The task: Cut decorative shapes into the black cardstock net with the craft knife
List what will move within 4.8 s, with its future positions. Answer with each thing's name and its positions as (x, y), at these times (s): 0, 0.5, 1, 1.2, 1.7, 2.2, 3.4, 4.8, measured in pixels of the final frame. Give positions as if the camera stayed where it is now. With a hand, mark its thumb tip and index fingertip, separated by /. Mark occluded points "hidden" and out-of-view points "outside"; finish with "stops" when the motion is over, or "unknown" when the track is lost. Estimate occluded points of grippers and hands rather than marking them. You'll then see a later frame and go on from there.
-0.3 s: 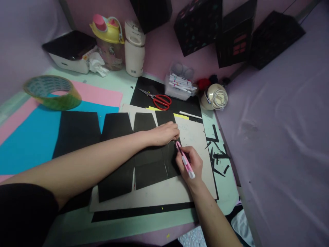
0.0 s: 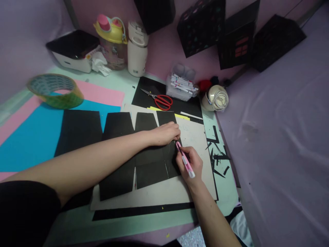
pink craft knife: (185, 159) (191, 149) (192, 153) (190, 151) (189, 151) (186, 154) (189, 155) (183, 160)
black cardstock net: (119, 156) (120, 155) (121, 156) (123, 156) (120, 156) (119, 156) (117, 152) (116, 148)
left hand: (175, 137)/(175, 141) (175, 136)/(179, 139) (176, 136)/(180, 138) (175, 137)/(180, 138) (175, 136)/(180, 138) (176, 138)/(180, 138) (173, 137)/(176, 138) (168, 142)/(174, 142)
right hand: (180, 155)/(180, 152) (181, 145)/(182, 146) (182, 142)/(184, 142) (179, 141)/(180, 145) (180, 142)/(181, 145) (178, 145)/(179, 146) (179, 147)/(179, 147) (179, 148)/(177, 151)

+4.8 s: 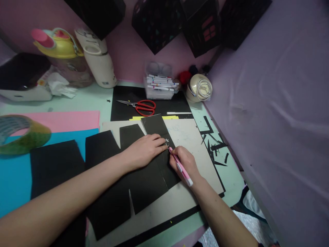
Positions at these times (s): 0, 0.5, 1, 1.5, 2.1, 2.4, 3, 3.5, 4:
pink craft knife: (180, 166) (181, 164) (181, 164) (180, 165) (189, 155) (177, 155) (173, 151) (222, 137) (191, 134)
right hand: (173, 155)/(172, 158) (172, 155)/(173, 158) (172, 154)/(173, 159) (172, 155)/(174, 159) (179, 146)/(177, 140) (173, 146)/(172, 144) (173, 146)/(172, 141) (213, 131)/(209, 130) (178, 137)/(180, 137)

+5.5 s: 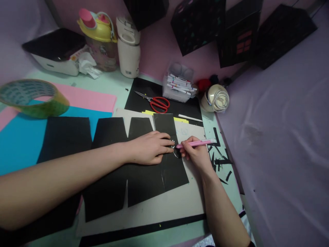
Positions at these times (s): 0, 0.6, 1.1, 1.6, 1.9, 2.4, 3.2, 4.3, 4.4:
pink craft knife: (195, 143) (199, 144) (202, 142) (209, 143) (198, 144) (199, 142) (194, 143) stops
left hand: (162, 154)/(174, 152) (162, 154)/(174, 152) (160, 149)/(165, 148) (160, 149)/(170, 147) (161, 151)/(173, 148) stops
right hand: (181, 141)/(184, 146) (187, 140)/(187, 142) (192, 137)/(191, 137) (198, 134)/(198, 136) (185, 140)/(187, 141) (187, 140)/(188, 144) (181, 140)/(183, 146) stops

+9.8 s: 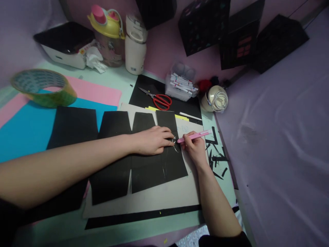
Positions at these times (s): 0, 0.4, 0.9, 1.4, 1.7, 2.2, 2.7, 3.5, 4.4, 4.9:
pink craft knife: (193, 137) (193, 137) (194, 137) (193, 138) (194, 139) (186, 156) (182, 159) (186, 159) (183, 161) (189, 157)
right hand: (184, 134)/(184, 139) (184, 135)/(184, 140) (185, 135)/(185, 140) (183, 136)/(185, 140) (184, 137)/(184, 141) (176, 147)/(176, 150) (177, 146)/(176, 153) (181, 154)/(177, 149) (179, 154)/(174, 146) (184, 153)/(180, 147)

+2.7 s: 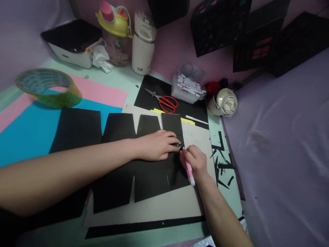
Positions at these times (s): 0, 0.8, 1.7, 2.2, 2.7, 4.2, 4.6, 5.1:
pink craft knife: (188, 167) (193, 167) (189, 169) (196, 166) (203, 147) (201, 141) stops
right hand: (183, 153)/(182, 159) (188, 161)/(183, 155) (185, 161)/(180, 152) (190, 160)/(186, 154) (194, 147)/(194, 146) (196, 140)/(196, 141) stops

